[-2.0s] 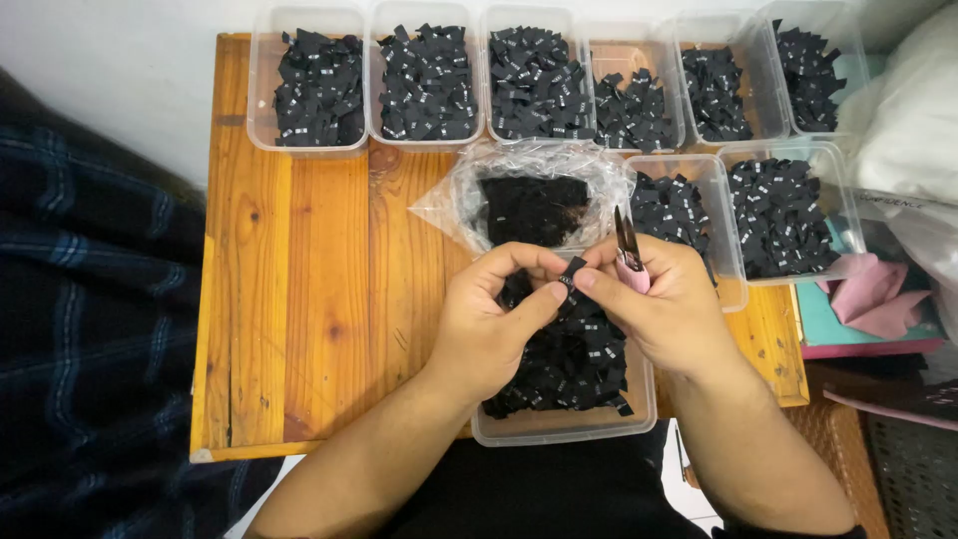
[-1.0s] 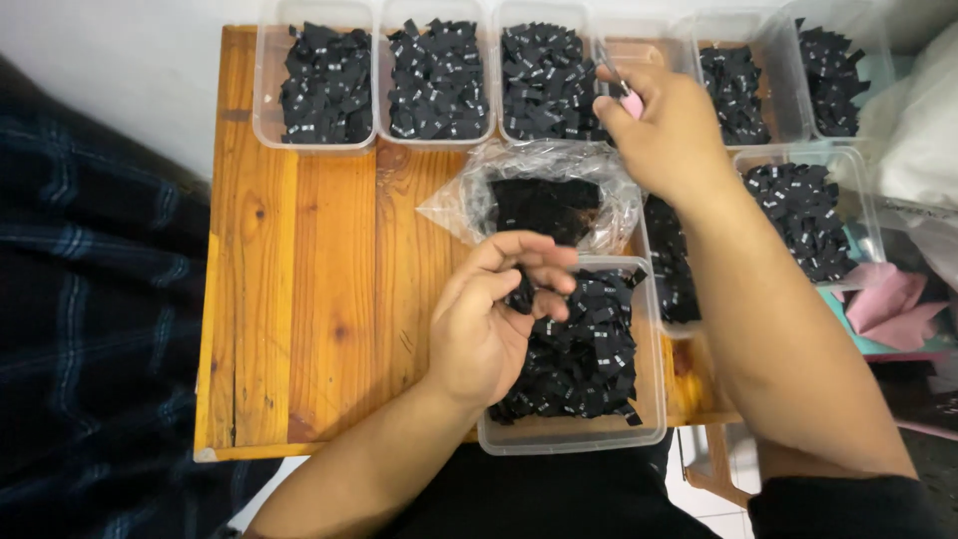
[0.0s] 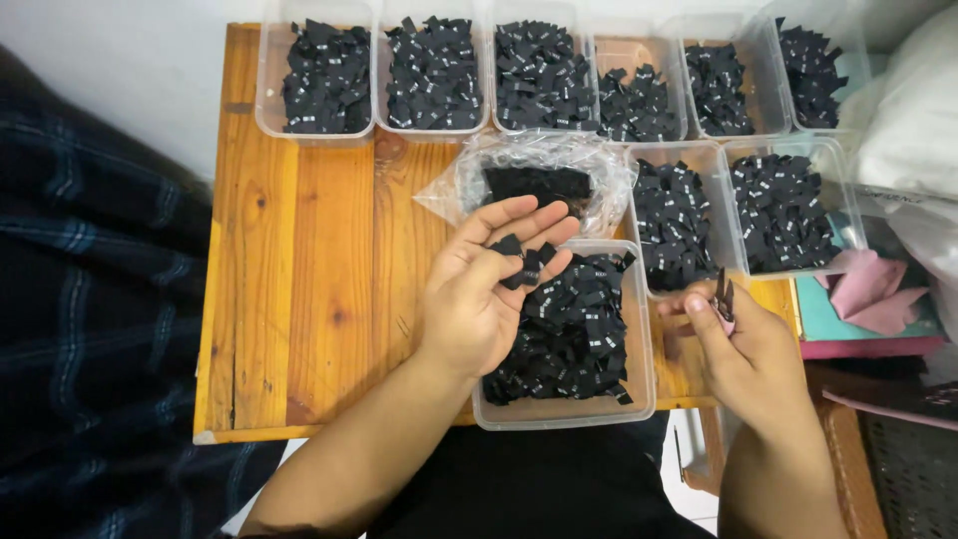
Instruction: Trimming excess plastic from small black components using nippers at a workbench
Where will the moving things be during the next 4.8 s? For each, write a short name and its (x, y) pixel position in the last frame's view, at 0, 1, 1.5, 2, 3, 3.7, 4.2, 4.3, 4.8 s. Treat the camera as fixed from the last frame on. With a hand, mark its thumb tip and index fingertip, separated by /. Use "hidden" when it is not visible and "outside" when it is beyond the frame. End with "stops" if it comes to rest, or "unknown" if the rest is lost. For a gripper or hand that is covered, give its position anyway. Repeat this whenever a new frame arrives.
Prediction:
pink-handled thread nippers: (723, 307) (600, 286) (589, 303) (625, 288) (633, 281) (646, 290) (638, 295) stops
small black label: hidden hidden hidden (560, 276) (571, 269) (590, 270) (584, 275) stops
handful of black labels: (522, 262) (526, 271) (530, 276) (526, 269) (538, 286) (531, 287) (522, 281) stops
left hand: (517, 262)/(533, 210) (546, 293)/(567, 247) (546, 306)/(584, 227) (544, 286)/(566, 234) (556, 276)/(579, 255) (547, 277)/(556, 269) (568, 282)/(572, 264) (573, 283)/(575, 263) (575, 278)/(576, 268)
right hand: (692, 300)/(682, 306) (551, 292)/(572, 253) (552, 292)/(557, 267) (565, 286)/(578, 283) (559, 281)/(566, 276) (587, 280)/(591, 277) (582, 289)/(587, 290) (578, 287)/(582, 287) (575, 288)/(577, 285)

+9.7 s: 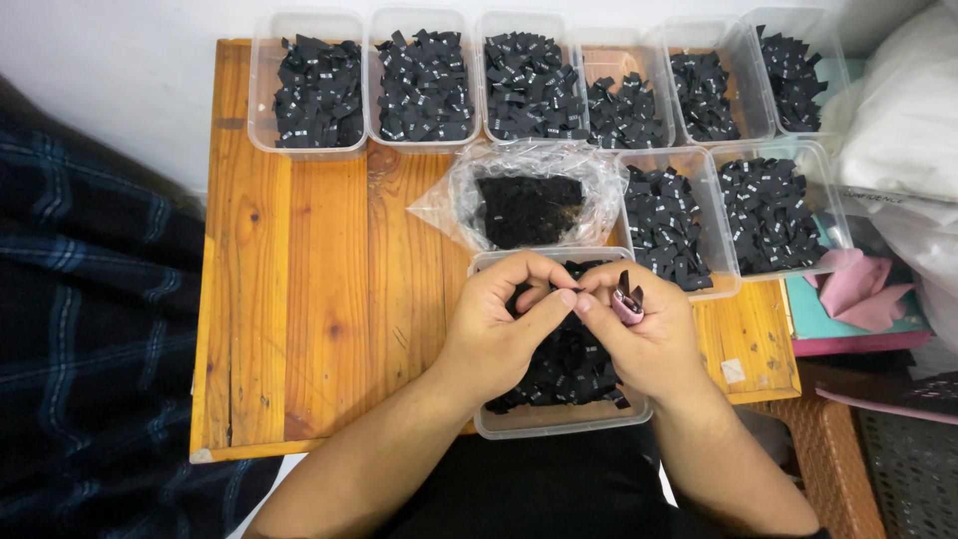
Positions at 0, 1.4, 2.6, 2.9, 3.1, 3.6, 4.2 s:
pink-handled thread nippers: (627, 301) (646, 300) stops
right hand: (576, 294)/(580, 292) (596, 284)/(598, 278) (603, 281)/(605, 274) (595, 285)/(602, 278) (596, 284)/(600, 280) (600, 285)/(605, 280) (601, 287)/(599, 274)

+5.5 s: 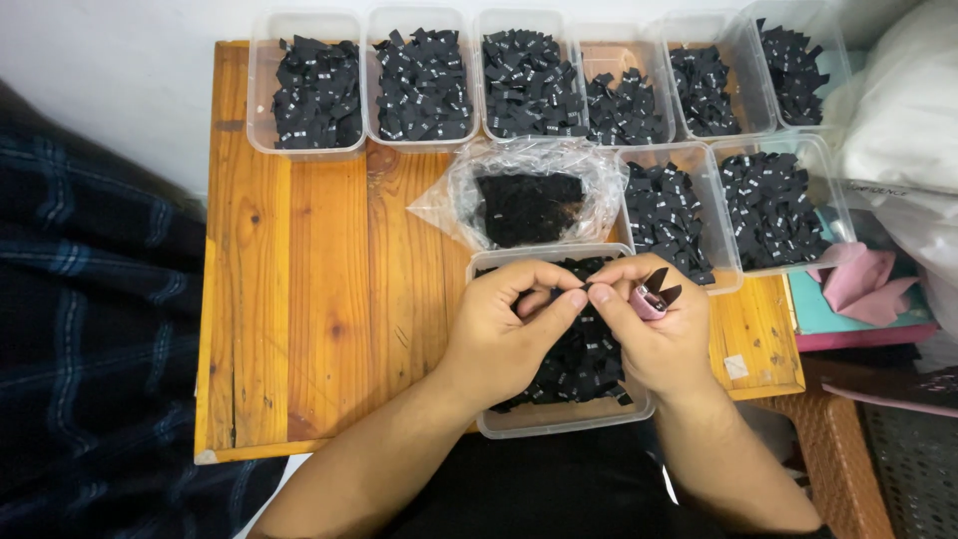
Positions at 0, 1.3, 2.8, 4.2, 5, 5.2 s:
pink-handled thread nippers: (651, 298) (589, 315) (594, 319) (597, 299) (626, 297) (624, 303)
small black label: (585, 284) (546, 298) (555, 303) (566, 288) (579, 282) (584, 290)
handful of black labels: (521, 302) (498, 295) (506, 299) stops
left hand: (578, 293)/(578, 290) (544, 299)/(542, 297) (552, 302)/(553, 303) (560, 288)/(558, 280) (572, 288)/(571, 277) (577, 295)/(573, 279)
right hand: (592, 286)/(597, 276) (566, 317)/(552, 298) (566, 321)/(558, 312) (571, 295)/(567, 287) (587, 294)/(583, 272) (571, 297)/(576, 282)

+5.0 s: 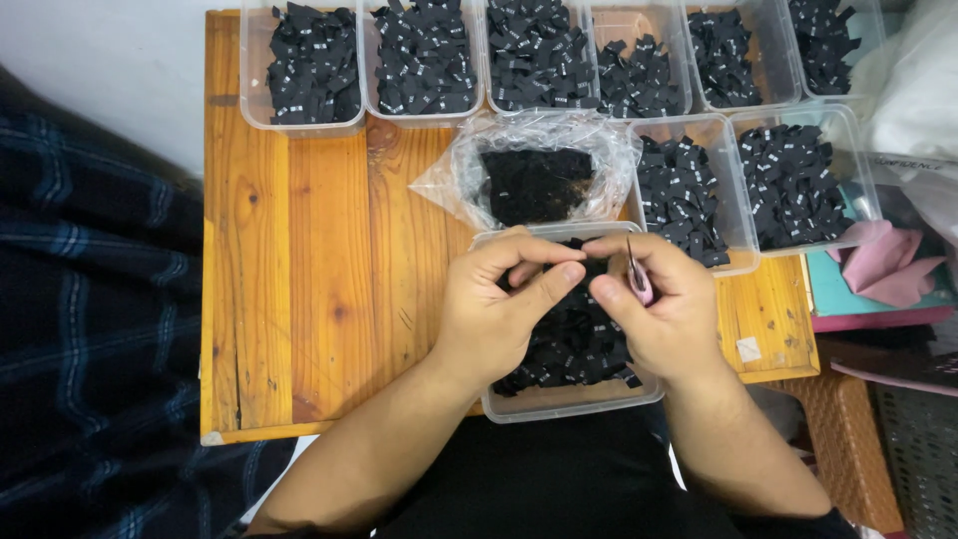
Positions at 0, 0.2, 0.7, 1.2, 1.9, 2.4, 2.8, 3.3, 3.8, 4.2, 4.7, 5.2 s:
pink-handled thread nippers: (638, 277) (635, 284) (642, 274) (666, 278) outside (830, 229) (694, 295) (669, 281) (663, 271) (665, 274) (647, 283) (668, 287)
small black label: (588, 262) (593, 270) (593, 259) (617, 256) (918, 199) hidden hidden hidden hidden hidden hidden hidden
handful of black labels: (507, 280) (511, 282) (518, 277) (509, 272) (500, 281) (514, 280) (544, 318) (541, 321) (518, 296) (515, 295) (509, 291) (519, 299)
left hand: (581, 268)/(580, 257) (586, 276)/(582, 259) (574, 264)/(576, 259) (551, 261)/(566, 255) (512, 270)/(527, 252) (547, 257)/(549, 216) (592, 314)/(586, 247) (601, 317)/(595, 261) (586, 287)/(576, 284) (587, 283)/(579, 275) (578, 276)/(569, 270) (596, 287)/(591, 278)
right hand: (597, 274)/(593, 251) (580, 277)/(585, 262) (594, 268)/(598, 265) (617, 265)/(626, 261) (911, 216)/(928, 224) (790, 210)/(802, 219) (635, 295)/(623, 273) (612, 281)/(610, 287) (605, 266)/(606, 273) (601, 274)/(605, 261) (595, 281)/(597, 265) (609, 285)/(609, 271)

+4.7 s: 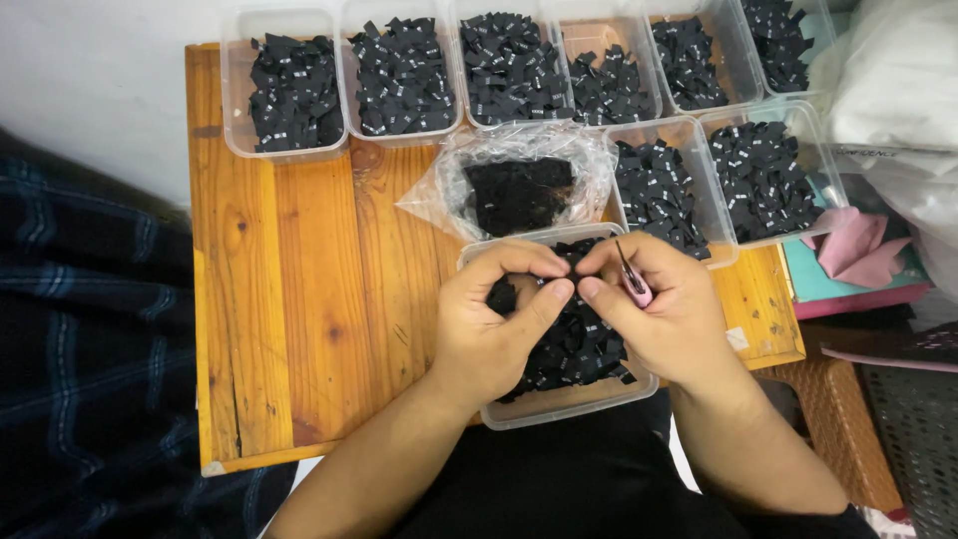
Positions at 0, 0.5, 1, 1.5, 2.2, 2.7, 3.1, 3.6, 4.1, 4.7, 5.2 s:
pink-handled thread nippers: (633, 280) (653, 282) (649, 280) (620, 280) (598, 295) (598, 298) (595, 296) (594, 293) (633, 308) (668, 296) (764, 243)
small black label: (573, 277) (584, 284) (584, 290) (572, 274) (562, 274) (564, 276) (567, 279) (567, 279) (595, 298) (619, 287) hidden
handful of black labels: (501, 296) (512, 303) (516, 305) (509, 295) (509, 296) (511, 298) (512, 299) (511, 299) (514, 308) (521, 302) (495, 286)
left hand: (567, 277)/(558, 272) (584, 287)/(579, 278) (591, 297)/(583, 286) (571, 281)/(571, 270) (556, 271)/(564, 274) (559, 271)/(564, 271) (561, 272)/(566, 275) (558, 277)/(565, 280) (594, 296)/(594, 284) (593, 296)/(597, 275) (505, 286)/(524, 264)
right hand: (583, 281)/(585, 266) (597, 284)/(595, 271) (593, 285)/(594, 274) (641, 278)/(583, 264) (592, 294)/(573, 292) (595, 293)/(574, 294) (596, 293)/(574, 294) (596, 290)/(571, 292) (578, 307)/(581, 289) (608, 295)/(617, 282) (712, 241)/(719, 248)

